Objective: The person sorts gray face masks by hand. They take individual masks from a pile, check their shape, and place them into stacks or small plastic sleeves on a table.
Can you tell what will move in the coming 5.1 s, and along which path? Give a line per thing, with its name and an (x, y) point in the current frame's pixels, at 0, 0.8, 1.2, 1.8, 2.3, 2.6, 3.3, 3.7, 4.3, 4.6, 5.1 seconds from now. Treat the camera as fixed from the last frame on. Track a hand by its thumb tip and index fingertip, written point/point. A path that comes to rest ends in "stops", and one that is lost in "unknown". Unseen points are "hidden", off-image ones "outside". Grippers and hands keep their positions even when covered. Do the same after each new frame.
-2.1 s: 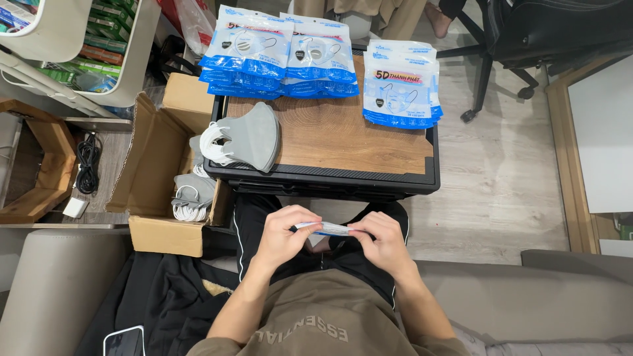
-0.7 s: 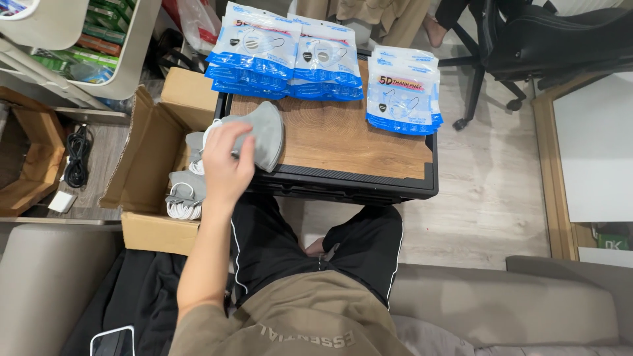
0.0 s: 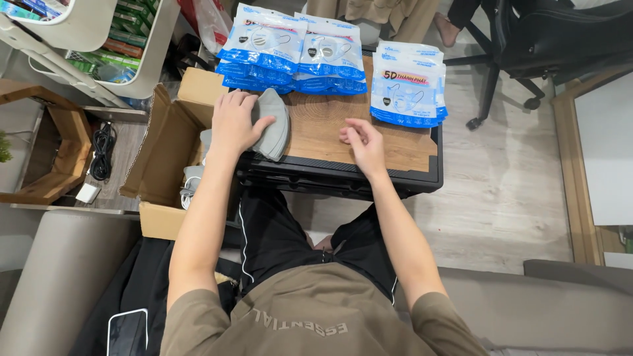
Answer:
gray face mask: (270, 121) (355, 142) (353, 136) (351, 138) (351, 137) (352, 141) hidden hidden hidden hidden hidden
gray face mask: hidden (261, 126) (261, 126) (261, 126) (270, 120) (291, 111) (362, 145) (358, 146) (353, 147) stops
left hand: (272, 116)/(257, 99) (355, 129)/(351, 124) (330, 130)/(325, 124) (325, 134)/(324, 129) (269, 108)/(257, 99) (289, 104)/(291, 103) (365, 125)/(355, 123) (361, 125)/(353, 126) (275, 100)/(256, 92) (262, 91)/(263, 90) (271, 108)/(260, 102)
right hand: (352, 130)/(347, 121) (351, 135)/(351, 135) (358, 130)/(358, 133) (359, 127)/(358, 131) (361, 128)/(360, 133) (362, 129)/(360, 130) (369, 130)/(363, 127) (363, 128)/(360, 127) (362, 128)/(361, 132) stops

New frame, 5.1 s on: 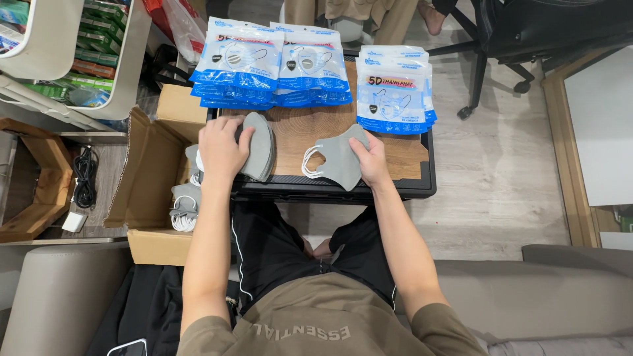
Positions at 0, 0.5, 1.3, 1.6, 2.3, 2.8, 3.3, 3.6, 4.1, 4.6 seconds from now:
gray face mask: (255, 143) (254, 144) (349, 158) (350, 159) (346, 159) (348, 158) (348, 155) (349, 155) (346, 157) (342, 156)
left hand: (253, 126)/(242, 120) (245, 124)/(240, 121) (345, 137)/(341, 138) (346, 135)/(341, 138) (338, 134)/(333, 141) (339, 139)/(346, 133) (342, 138)/(344, 129) (340, 137)/(345, 129) (340, 140)/(346, 131) (256, 127)/(244, 114)
right hand: (351, 138)/(350, 142) (351, 135)/(349, 140) (366, 132)/(354, 135) (358, 136)/(349, 136) (343, 143)/(343, 141) (354, 136)/(349, 134) (354, 135)/(360, 121) (356, 134)/(363, 117) (347, 142)/(347, 141) (350, 138)/(350, 144)

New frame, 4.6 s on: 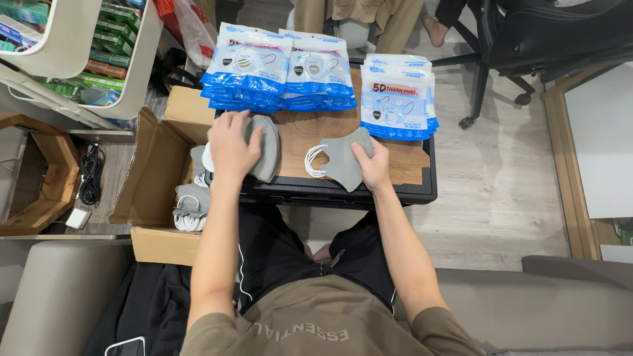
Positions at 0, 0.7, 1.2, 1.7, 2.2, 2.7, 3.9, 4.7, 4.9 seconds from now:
gray face mask: (263, 145) (266, 143) (320, 154) (357, 160) (357, 158) (357, 158) (346, 156) (353, 157) (355, 158)
gray face mask: hidden hidden hidden (262, 145) (262, 145) (262, 145) (262, 145) (269, 144) (282, 145)
left hand: (262, 128)/(251, 115) (254, 130)/(249, 129) (306, 136)/(308, 133) (356, 142)/(353, 138) (347, 138)/(349, 135) (347, 139)/(348, 137) (269, 131)/(250, 119) (253, 129)/(249, 130) (272, 134)/(271, 131)
right hand: (353, 142)/(353, 148) (354, 141)/(354, 148) (355, 141)/(356, 146) (368, 138)/(357, 142) (358, 139)/(356, 142) (352, 140)/(353, 144) stops

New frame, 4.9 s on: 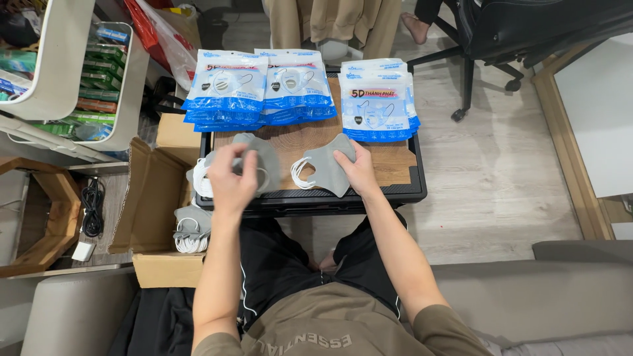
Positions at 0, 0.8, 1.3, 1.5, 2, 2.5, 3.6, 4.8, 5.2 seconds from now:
gray face mask: (257, 161) (337, 167) (334, 168) (333, 169) (332, 168) (326, 167) (329, 167) hidden hidden
gray face mask: hidden (236, 165) (236, 165) (236, 165) (236, 165) (236, 165) (258, 153) (333, 166) (334, 166)
left hand: (252, 151)/(250, 148) (337, 147)/(332, 142) (330, 145)/(330, 142) (328, 145)/(329, 144) (326, 147)/(326, 143) (236, 153)/(235, 144) (240, 143)/(243, 136) (329, 148)/(324, 146) (329, 148)/(322, 148)
right hand: (331, 149)/(333, 150) (352, 141)/(337, 146) (340, 142)/(334, 151) (332, 149)/(332, 152) (332, 152)/(331, 151) (333, 151)/(332, 151) (333, 151)/(332, 148) (337, 146)/(335, 151) (335, 146)/(333, 150)

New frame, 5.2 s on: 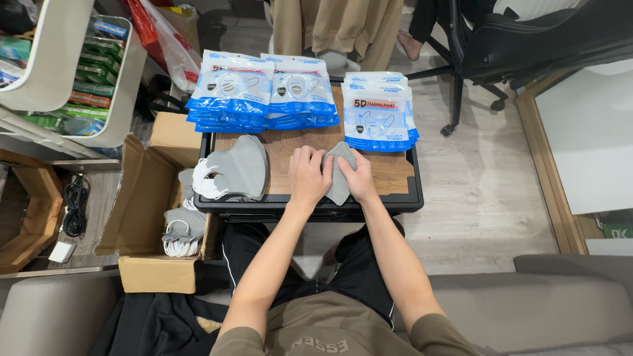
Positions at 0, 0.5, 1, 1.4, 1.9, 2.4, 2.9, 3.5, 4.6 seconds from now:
gray face mask: (240, 167) (240, 167) (240, 167) (240, 167) (260, 155) (313, 159) (345, 168) (342, 166) (332, 165)
left hand: (332, 156)/(325, 155) (280, 147)/(281, 140) (246, 151)/(235, 141) (246, 151)/(232, 140) (241, 150)/(236, 141) (290, 154)/(289, 150) (339, 157)/(333, 153) (337, 156)/(334, 149) (246, 154)/(230, 146)

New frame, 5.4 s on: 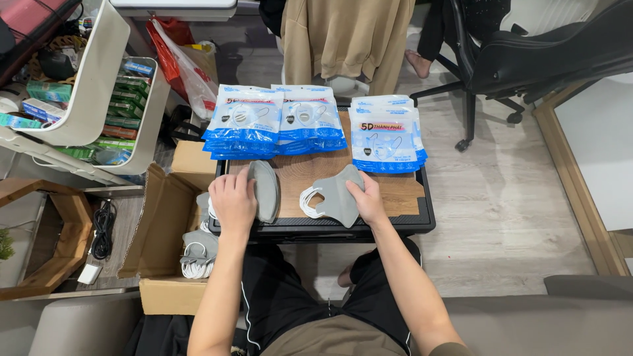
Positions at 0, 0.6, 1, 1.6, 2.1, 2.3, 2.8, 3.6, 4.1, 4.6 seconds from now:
gray face mask: (263, 189) (311, 196) (347, 198) (348, 198) (343, 200) (341, 200) (337, 200) (331, 204) (330, 209) (324, 209)
left hand: (253, 179)/(246, 170) (297, 182)/(293, 171) (342, 186)/(340, 176) (347, 184)/(342, 172) (329, 183)/(330, 178) (330, 184)/(330, 181) (328, 184)/(329, 182) (349, 298)/(359, 306) outside outside
right hand: (346, 179)/(345, 181) (348, 181)/(346, 180) (362, 175)/(348, 175) (353, 176)/(346, 179) (345, 181)/(342, 181) (344, 182)/(340, 183) (339, 187)/(338, 182) stops

